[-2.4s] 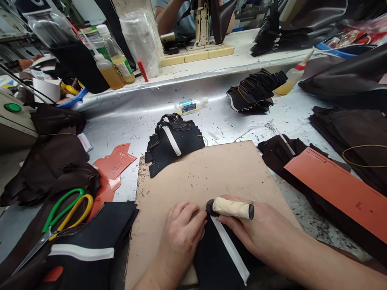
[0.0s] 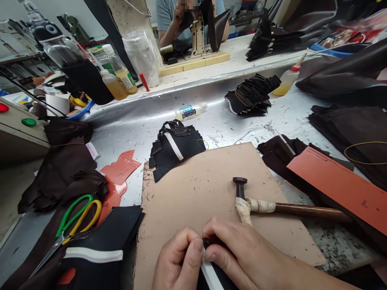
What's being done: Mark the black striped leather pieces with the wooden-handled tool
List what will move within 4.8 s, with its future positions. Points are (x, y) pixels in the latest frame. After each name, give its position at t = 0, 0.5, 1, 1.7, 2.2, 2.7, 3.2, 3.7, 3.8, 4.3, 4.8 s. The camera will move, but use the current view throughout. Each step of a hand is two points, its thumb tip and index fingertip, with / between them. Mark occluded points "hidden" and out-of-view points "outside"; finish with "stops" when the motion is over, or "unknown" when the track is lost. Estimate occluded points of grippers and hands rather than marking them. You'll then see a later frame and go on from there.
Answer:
wooden-handled hammer with tape-wrapped head: (264, 207) (264, 207) (264, 207) (264, 207) (264, 207) (254, 211) (255, 206) (289, 200) (286, 209) (296, 224) (279, 232)
black leather piece with white stripe: (213, 275) (217, 282) (215, 274) (215, 265) (152, 262) (99, 248) stops
black leather piece with white stripe: (176, 148) (176, 148) (176, 148) (176, 148) (176, 148) (176, 148) (180, 145) (230, 244) stops
right hand: (207, 244)/(208, 253) (210, 260)/(218, 274) (207, 256)/(227, 267) (206, 243)/(222, 253) (233, 221)/(221, 215) (259, 217)/(254, 204) (260, 206)/(256, 200) (275, 204)/(257, 188) (272, 213)/(250, 197) (264, 224)/(242, 205) (259, 230)/(240, 215)

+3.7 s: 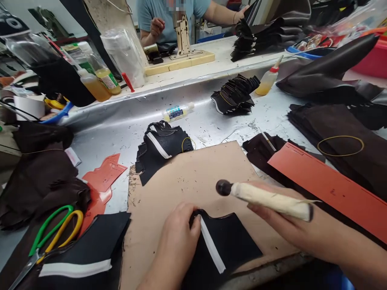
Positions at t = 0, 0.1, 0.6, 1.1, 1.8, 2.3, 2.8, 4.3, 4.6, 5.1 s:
wooden-handled hammer with tape-wrapped head: (266, 199) (262, 207) (270, 221) (258, 231) (226, 214) (226, 209) (219, 212) (215, 217) stops
left hand: (196, 216)/(203, 214) (196, 216)/(202, 215) (195, 217)/(201, 216) (195, 217)/(201, 216) (194, 213)/(199, 214) (193, 219)/(202, 213) (196, 218)/(201, 211) (190, 226)/(200, 220) (191, 226)/(198, 221) (188, 225)/(193, 219)
right hand: (253, 204)/(237, 189) (251, 213)/(231, 199) (244, 224)/(224, 207) (240, 230)/(223, 217) (217, 219)/(210, 216) (216, 214)/(208, 212) (212, 213)/(206, 213) (210, 221)/(204, 220) (209, 220)/(205, 223) (208, 222)/(206, 225)

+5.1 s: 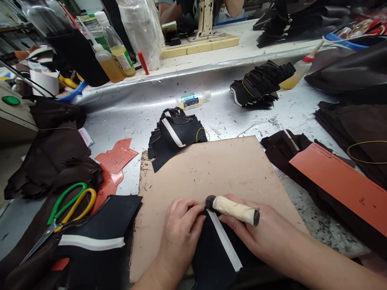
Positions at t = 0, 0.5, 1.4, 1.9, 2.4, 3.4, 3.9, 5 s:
wooden-handled hammer with tape-wrapped head: (235, 209) (237, 212) (219, 211) (249, 237) (233, 228) (220, 214) stops
black leather piece with white stripe: (225, 242) (224, 243) (229, 259) (231, 248) (233, 242) (213, 244) (207, 242) (212, 248)
left hand: (200, 212)/(205, 207) (202, 218)/(210, 212) (196, 215)/(200, 223) (208, 212)/(212, 213) (192, 211)/(193, 213) (191, 214)/(197, 213) (192, 215)/(198, 221) (193, 220)/(199, 221)
right hand: (223, 212)/(220, 215) (224, 213)/(216, 212) (217, 213)/(216, 220) (242, 246)/(237, 242) (229, 232)/(220, 228) (215, 218)/(211, 220) (213, 217)/(213, 223) (216, 220)/(212, 224)

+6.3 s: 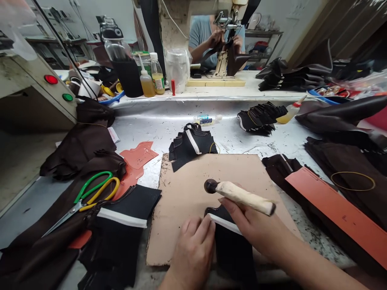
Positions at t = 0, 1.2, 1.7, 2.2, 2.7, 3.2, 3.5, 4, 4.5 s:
wooden-handled hammer with tape-wrapped head: (242, 197) hidden hidden (270, 188) (289, 191) (252, 200) (255, 200) (249, 197) (247, 198)
black leather piece with white stripe: (231, 235) (244, 231) (140, 206) stops
black leather piece with white stripe: (193, 144) (193, 144) (193, 144) (197, 133) (235, 235) stops
left hand: (210, 235)/(216, 223) (216, 218)/(219, 216) (127, 161)/(120, 159) (189, 119)/(188, 119) (223, 206)/(228, 206) (222, 202)/(225, 205) (225, 202)/(230, 202) (228, 206)/(230, 204) (222, 203)/(226, 197)

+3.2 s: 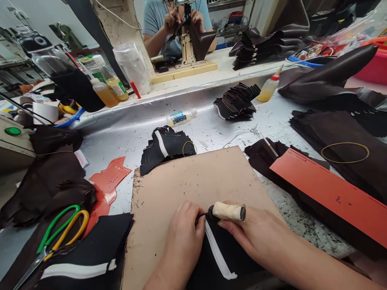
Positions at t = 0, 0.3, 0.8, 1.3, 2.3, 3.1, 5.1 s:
wooden-handled hammer with tape-wrapped head: (229, 212) (231, 212) (223, 211) (223, 210) (222, 211) (222, 217) (252, 187)
black leather piece with white stripe: (221, 251) (221, 251) (219, 251) (218, 252) (220, 253) (218, 255) (100, 242)
left hand: (201, 216)/(203, 220) (200, 220)/(206, 218) (203, 225)/(207, 219) (197, 220)/(202, 213) (197, 223)/(202, 220) (194, 227)/(201, 224) (148, 137)/(146, 130)
right hand: (223, 219)/(219, 221) (225, 218)/(219, 220) (217, 216)/(214, 218) (215, 215)/(210, 214) (213, 216)/(210, 219) (213, 220)/(211, 223) (237, 191)/(233, 183)

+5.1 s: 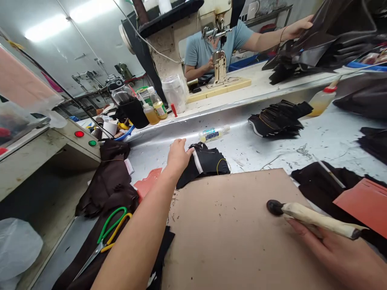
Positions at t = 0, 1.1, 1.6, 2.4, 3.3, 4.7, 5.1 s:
wooden-handled hammer with tape-wrapped head: (314, 219) (336, 220) (283, 234) (296, 228) (272, 233) (273, 239) (273, 238)
black leather piece with white stripe: (198, 162) (265, 276) (264, 275) (267, 275) (267, 280) (270, 286) (266, 287)
left hand: (190, 150)/(188, 143) (242, 231)/(246, 231) (242, 231)/(249, 230) (242, 234)/(252, 231) (242, 240)/(250, 235) (244, 246)/(252, 240) (239, 238)/(241, 231)
right hand: (293, 220)/(284, 209) (302, 220)/(286, 208) (273, 235)/(264, 233) (269, 227)/(262, 227) (263, 234)/(260, 238) (266, 238)/(257, 238) (266, 240)/(259, 241)

